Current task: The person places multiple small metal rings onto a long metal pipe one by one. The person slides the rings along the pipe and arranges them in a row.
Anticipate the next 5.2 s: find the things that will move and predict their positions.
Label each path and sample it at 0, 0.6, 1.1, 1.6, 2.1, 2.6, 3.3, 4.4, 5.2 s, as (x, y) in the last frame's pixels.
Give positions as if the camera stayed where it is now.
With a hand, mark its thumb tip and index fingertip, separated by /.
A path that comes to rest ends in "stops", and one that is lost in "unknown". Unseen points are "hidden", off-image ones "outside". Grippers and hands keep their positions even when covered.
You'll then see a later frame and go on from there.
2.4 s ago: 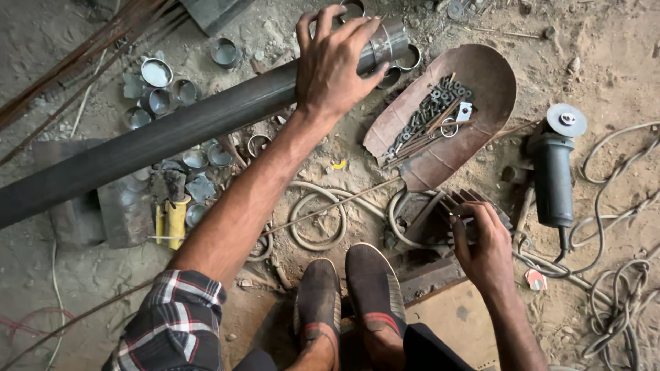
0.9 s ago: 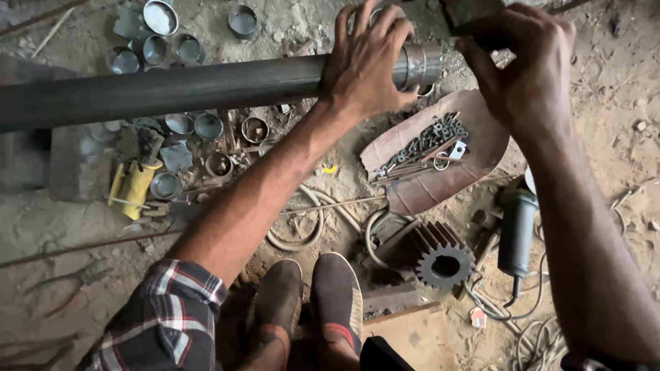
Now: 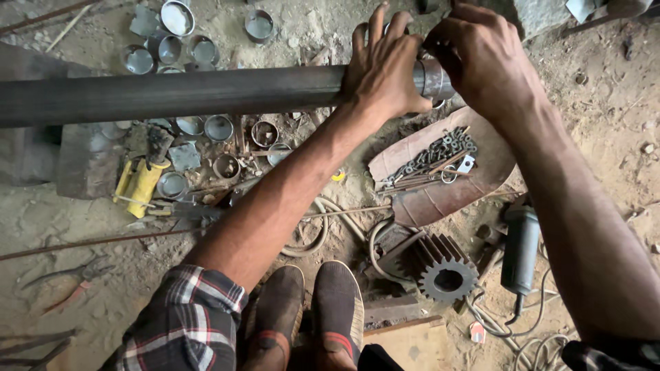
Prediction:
long dark metal pipe: (225, 92) (213, 96) (216, 100) (215, 100) (219, 103) (225, 103) (236, 106) (229, 106) (236, 104)
metal ring band: (431, 79) (423, 81) (423, 88) (420, 88) (428, 91) (428, 91) (429, 91) (434, 93) (437, 95)
small white chalk piece: hidden hidden hidden hidden (502, 125) (486, 129) (442, 75) hidden (504, 119)
left hand: (419, 108)/(409, 45) (415, 104)/(399, 46) (414, 111)/(408, 55) (412, 109)/(407, 58) (387, 124)/(380, 44) (365, 93)/(364, 61) (417, 116)/(406, 64) (423, 117)/(406, 66) (387, 128)/(376, 59)
right hand: (435, 47)/(433, 40) (421, 52)/(417, 44) (432, 65)/(424, 57) (426, 92)/(425, 85) (520, 131)/(513, 129) (507, 137)/(501, 134) (457, 74)/(455, 73) (433, 72)/(432, 66) (522, 121)/(518, 120)

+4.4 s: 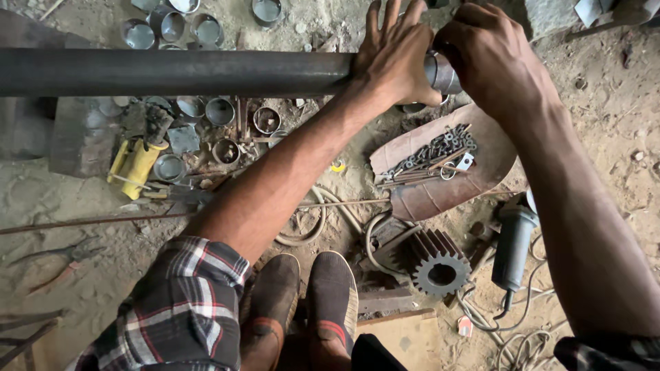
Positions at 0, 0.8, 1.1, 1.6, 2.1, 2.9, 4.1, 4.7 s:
long dark metal pipe: (229, 73) (236, 72) (235, 73) (240, 75) (247, 75) (243, 75) hidden (254, 75)
small white chalk piece: hidden (515, 94) (503, 126) (508, 107) (488, 75) hidden (501, 117) (486, 136)
left hand: (428, 97)/(414, 43) (391, 107)/(383, 35) (372, 102)/(362, 60) (419, 105)/(425, 21) (427, 102)/(427, 47) (431, 108)/(427, 34) unknown
right hand: (444, 46)/(443, 40) (533, 97)/(529, 95) (523, 128)/(517, 129) (529, 110)/(525, 103) (512, 78)/(504, 75) (447, 45)/(439, 47) (520, 117)/(516, 112) (505, 141)/(500, 136)

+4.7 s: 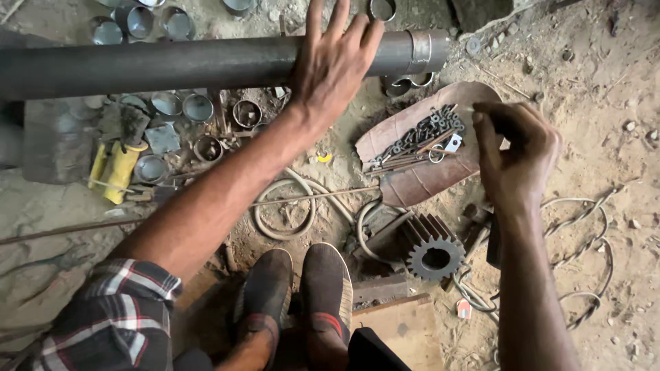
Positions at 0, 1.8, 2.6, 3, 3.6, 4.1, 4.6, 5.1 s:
small white chalk piece: (468, 109) hidden (464, 61) (472, 114) (467, 101) (459, 97) (432, 43) hidden
right hand: (487, 113)/(482, 108) (430, 29)/(423, 31) (483, 69)/(476, 67) (491, 118)/(484, 114) (483, 107)/(479, 105) (475, 102)/(473, 98) (453, 48)/(446, 48) (432, 26)/(428, 27)

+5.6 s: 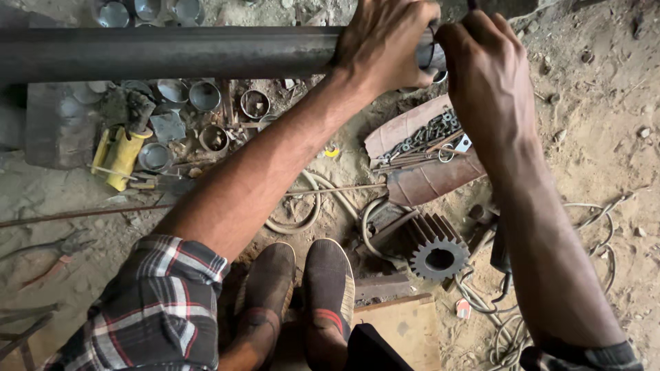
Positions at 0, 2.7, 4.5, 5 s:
metal ring band: (437, 52) (417, 46) hidden hidden
left hand: (429, 70)/(424, 18) (407, 77)/(404, 16) unknown
right hand: (461, 40)/(452, 44) (483, 123)/(482, 115) unknown

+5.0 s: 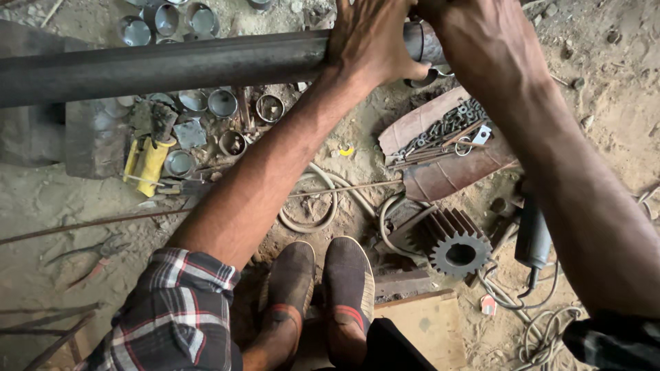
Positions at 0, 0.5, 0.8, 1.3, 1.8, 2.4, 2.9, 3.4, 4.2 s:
small white chalk piece: hidden hidden hidden (480, 37) (452, 25) hidden hidden hidden (484, 47)

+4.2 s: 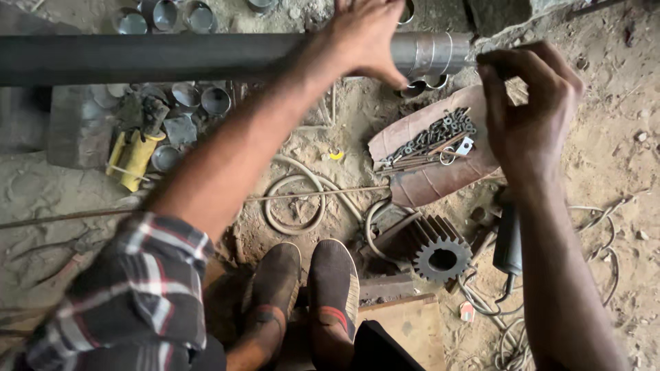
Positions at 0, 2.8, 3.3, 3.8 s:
long dark metal pipe: (235, 58) (221, 56) (229, 57) hidden
small white chalk piece: (471, 64) hidden (469, 91) (450, 49)
left hand: (396, 87)/(390, 19) (416, 61)/(419, 8) (367, 83)/(358, 28) unknown
right hand: (493, 66)/(485, 64) (434, 63)/(423, 59) (490, 99)/(481, 93) (471, 50)/(466, 50)

